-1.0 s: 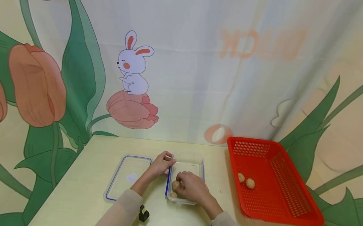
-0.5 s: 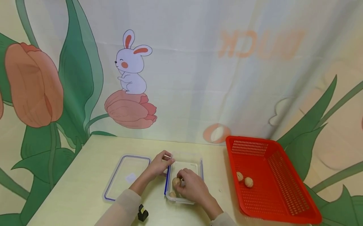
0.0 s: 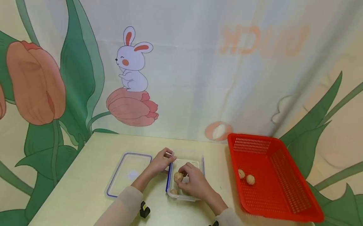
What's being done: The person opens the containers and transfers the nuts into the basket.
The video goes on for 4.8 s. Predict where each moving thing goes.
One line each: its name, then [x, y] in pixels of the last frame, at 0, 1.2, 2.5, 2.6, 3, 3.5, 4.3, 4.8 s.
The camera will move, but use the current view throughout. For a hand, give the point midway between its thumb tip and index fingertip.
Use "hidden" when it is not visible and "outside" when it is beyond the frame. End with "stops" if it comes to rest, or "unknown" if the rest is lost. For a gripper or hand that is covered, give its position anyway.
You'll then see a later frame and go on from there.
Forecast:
round tan walnut: [178, 177] [231, 160] [243, 172] stops
right hand: [178, 172] [229, 158] [239, 166] [239, 167] [240, 167] [240, 167] [231, 158] [201, 160]

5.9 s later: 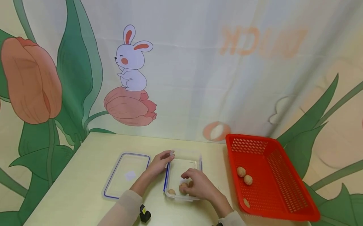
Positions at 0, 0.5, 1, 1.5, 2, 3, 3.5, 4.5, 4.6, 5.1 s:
round tan walnut: [183, 188] [183, 187] [183, 186] [187, 175] [211, 158] [237, 160] [239, 164] [248, 186] stops
right hand: [181, 178] [182, 181] [183, 180] [186, 169] [208, 155] [234, 156] [236, 160] [236, 160] [236, 159] [216, 158]

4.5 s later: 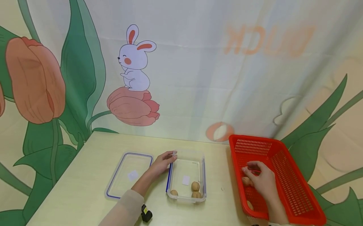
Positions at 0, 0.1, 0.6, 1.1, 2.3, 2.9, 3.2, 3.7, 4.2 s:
round tan walnut: [195, 186] [195, 186] [195, 186] [195, 186] [195, 186] [195, 185] [194, 185] [193, 182] [197, 170]
right hand: [240, 161] [240, 161] [219, 159] [196, 167] [191, 179] [191, 178] [191, 178] [190, 175] [195, 164]

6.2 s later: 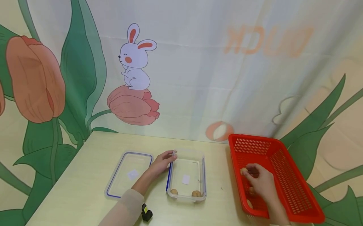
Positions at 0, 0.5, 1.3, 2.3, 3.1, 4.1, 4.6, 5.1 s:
round tan walnut: [244, 171] [251, 192] stops
small oval tan nut: [174, 192] [174, 192] [174, 192] [174, 192] [174, 190] [179, 182] [201, 167] [230, 160]
right hand: [239, 164] [240, 164] [212, 160] [174, 178] [174, 185] [178, 175] [200, 163] [227, 156]

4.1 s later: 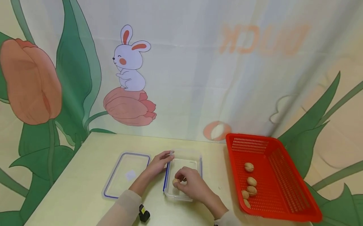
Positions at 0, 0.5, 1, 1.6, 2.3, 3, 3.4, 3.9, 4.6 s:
small oval tan nut: [176, 182] [198, 168] [227, 160] [241, 167] [241, 170] [240, 170] [240, 169] [243, 183] [243, 183]
right hand: [176, 176] [196, 163] [224, 156] [236, 160] [235, 163] [235, 163] [235, 163] [236, 164] [215, 160]

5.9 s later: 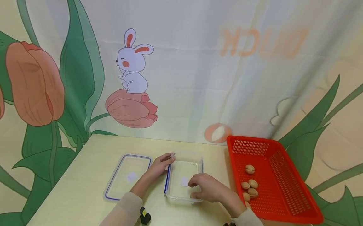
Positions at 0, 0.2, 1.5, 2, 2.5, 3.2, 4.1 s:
round tan walnut: [194, 196] [194, 196] [189, 188] [192, 180] [213, 170] [238, 166] [242, 170]
right hand: [190, 186] [191, 187] [187, 180] [190, 174] [211, 164] [234, 160] [237, 164]

